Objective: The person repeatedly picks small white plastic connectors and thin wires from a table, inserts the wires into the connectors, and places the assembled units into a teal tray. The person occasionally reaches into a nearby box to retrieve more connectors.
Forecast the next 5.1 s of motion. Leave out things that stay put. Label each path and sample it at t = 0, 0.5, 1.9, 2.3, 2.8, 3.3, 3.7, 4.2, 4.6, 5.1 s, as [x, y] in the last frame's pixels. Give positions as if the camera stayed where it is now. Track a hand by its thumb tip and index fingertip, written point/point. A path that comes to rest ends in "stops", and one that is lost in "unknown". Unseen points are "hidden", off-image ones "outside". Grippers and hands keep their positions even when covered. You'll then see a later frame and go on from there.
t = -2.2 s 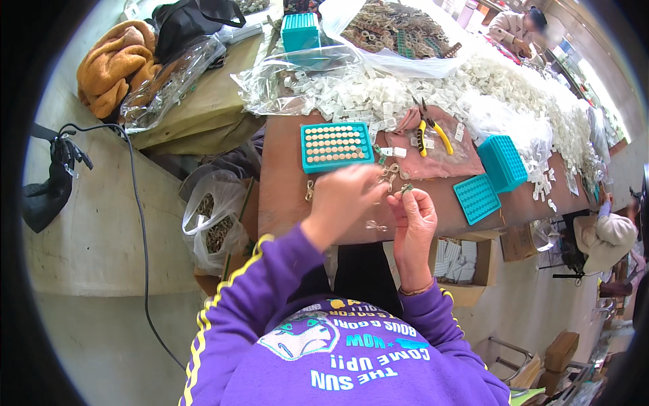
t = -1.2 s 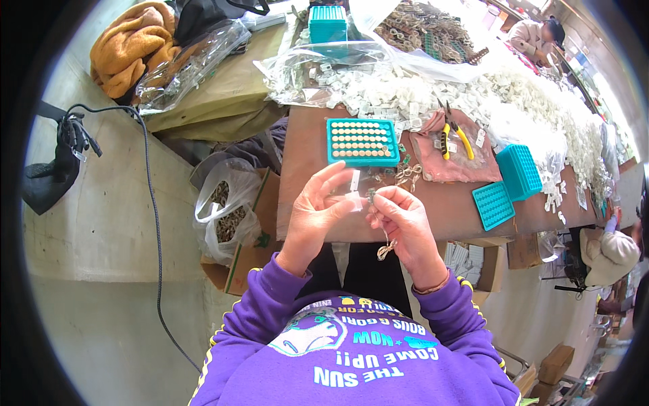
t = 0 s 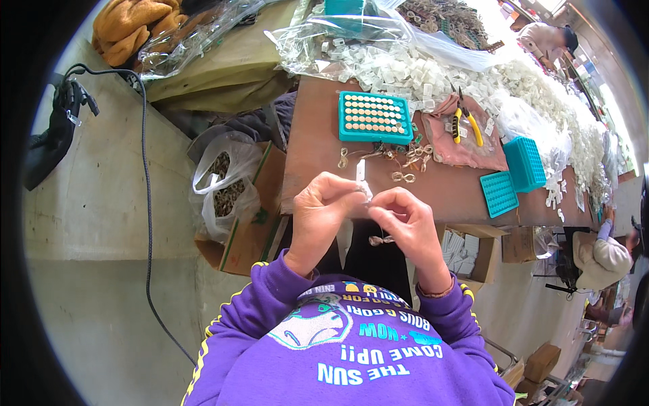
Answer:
white plastic hinged battery case: [363, 184] [358, 180] [377, 146] [378, 146] [379, 149] [381, 150] [380, 147] [381, 144] [383, 150] [382, 141]
coiled LED wire with green circuit board: [379, 234] [380, 226] [378, 192] stops
small button cell battery: hidden hidden [396, 130] [395, 133] [381, 152] [380, 158] hidden hidden hidden hidden
left hand: [361, 197]/[357, 189] [353, 190]/[348, 183] [364, 151]/[367, 148] [365, 152]/[367, 148] [366, 153]/[371, 149] [368, 154]/[375, 148] [366, 152]/[373, 146] [368, 153]/[374, 147] stops
right hand: [370, 208]/[373, 206] [369, 203]/[367, 207] [404, 126]/[405, 120] [401, 138]/[402, 134] [388, 153]/[390, 149] [389, 153]/[391, 147] [405, 130]/[405, 123] [386, 166]/[374, 133] [384, 169]/[383, 133] [386, 168]/[375, 138]

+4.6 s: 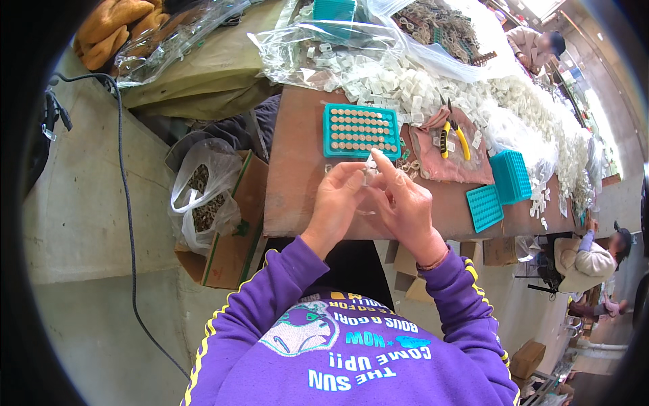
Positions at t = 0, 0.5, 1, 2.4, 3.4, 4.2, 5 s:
right hand: [372, 189]/[372, 153] [373, 188]/[364, 159] [370, 189]/[366, 154] [369, 206]/[372, 185] [397, 152]/[398, 146] [390, 145]/[392, 141] [376, 176]/[374, 170]

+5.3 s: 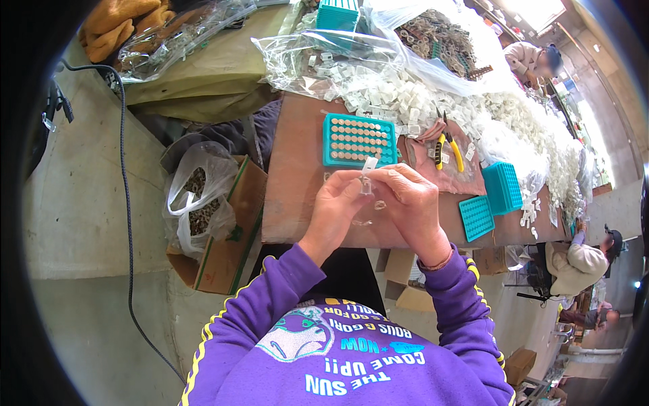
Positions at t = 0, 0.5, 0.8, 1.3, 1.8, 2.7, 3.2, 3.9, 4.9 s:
white plastic hinged battery case: [367, 176] [364, 172] [365, 173] [365, 174] [365, 173] [369, 177] [369, 182] [365, 174] [373, 196]
coiled LED wire with green circuit board: [362, 221] [360, 222] [361, 223] [361, 221] [361, 221] [362, 224] [361, 226] [360, 225] [370, 236]
small button cell battery: hidden hidden [382, 138] [369, 175] [366, 175] hidden hidden hidden hidden
left hand: [356, 182]/[359, 173] [351, 178]/[355, 172] [351, 178]/[354, 172] [353, 179]/[357, 173] [352, 178]/[357, 172] [359, 182]/[362, 176] [359, 183]/[363, 176] [355, 180]/[359, 173] [362, 183]/[383, 181]
right hand: [378, 184]/[373, 174] [394, 149]/[395, 135] [386, 138]/[388, 134] [376, 171]/[377, 167] [377, 179]/[375, 167] [375, 181]/[377, 174] [375, 183]/[375, 179] [372, 196]/[377, 176] [376, 203]/[378, 186]

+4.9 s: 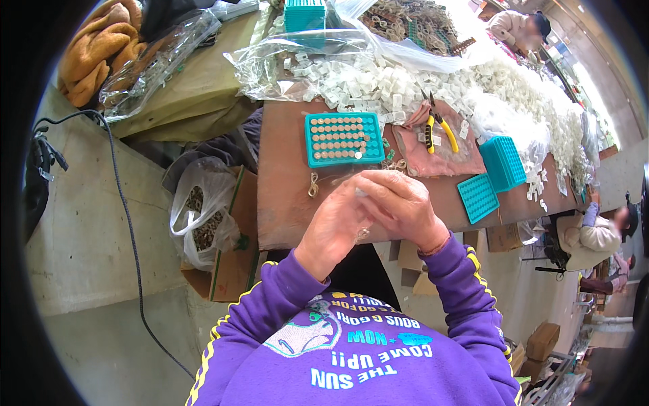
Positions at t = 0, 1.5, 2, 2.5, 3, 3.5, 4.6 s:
coiled LED wire with green circuit board: [362, 232] [362, 219] stops
left hand: [347, 180]/[370, 174] [349, 188]/[356, 177] [348, 186]/[354, 174] [349, 185]/[358, 175] stops
right hand: [364, 199]/[362, 182] [447, 160]/[450, 157] [448, 154]/[447, 157] [431, 148]/[430, 147] [428, 153]/[427, 148] [429, 155]/[428, 154] [433, 146]/[431, 146]

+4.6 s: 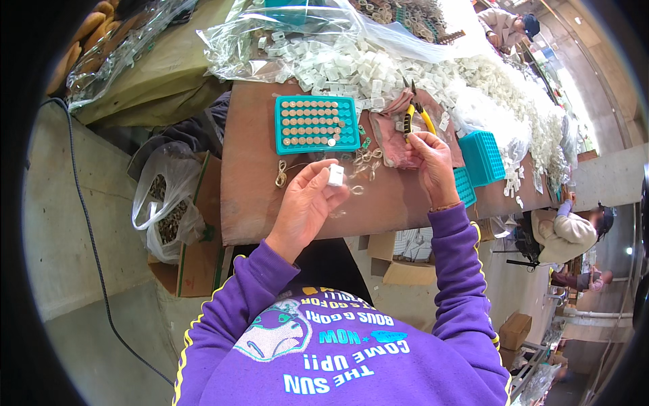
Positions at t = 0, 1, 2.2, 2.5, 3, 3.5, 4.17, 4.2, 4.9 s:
white plastic hinged battery case: [336, 176] [344, 181] [344, 181] [349, 187] hidden hidden hidden hidden hidden
white plastic hinged battery case: hidden hidden hidden hidden hidden hidden [294, 52] [292, 50] [305, 95]
left hand: [321, 170]/[332, 162] [333, 173]/[345, 165] [335, 175]/[346, 169] [341, 180]/[349, 173] [294, 48]/[300, 31] [298, 78]/[304, 75] [290, 44]/[294, 42] [286, 44]/[291, 40] [296, 99]/[305, 83]
right hand: [411, 136]/[409, 136] [354, 180]/[355, 174] [356, 192]/[352, 183] [370, 176]/[373, 170] [392, 174]/[387, 166] [401, 148]/[402, 138] [394, 158]/[396, 156] [392, 153]/[394, 150] [391, 112]/[391, 115]

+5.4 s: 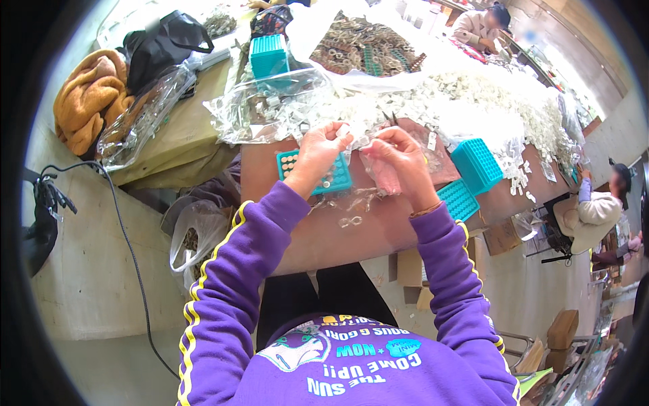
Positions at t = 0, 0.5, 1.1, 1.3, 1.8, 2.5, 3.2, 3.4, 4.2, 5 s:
white plastic hinged battery case: [343, 132] [356, 135] [339, 198] [340, 212] [335, 220] [330, 234] [319, 228] [304, 213] [312, 200] [316, 201]
white plastic hinged battery case: [359, 142] [370, 146] [364, 164] stops
coiled LED wire with green circuit board: hidden hidden [376, 222] [365, 239] [356, 256] [343, 271] [327, 264] [320, 242] [325, 238] [323, 237]
left hand: [351, 136]/[348, 129] [362, 138]/[355, 129] [336, 207]/[336, 199] [339, 225]/[336, 216] [342, 240]/[333, 231] [329, 246]/[325, 242] [308, 235]/[314, 232] [295, 218]/[301, 215] [303, 207]/[310, 203] [308, 210]/[311, 204]
right hand: [376, 142]/[376, 141] [380, 144]/[381, 146] [370, 196]/[370, 196] [361, 219]/[356, 214] [350, 236]/[349, 238] [343, 258]/[343, 256] [329, 252]/[327, 249] [345, 201]/[344, 193] [343, 168]/[339, 162] [324, 210]/[321, 205]

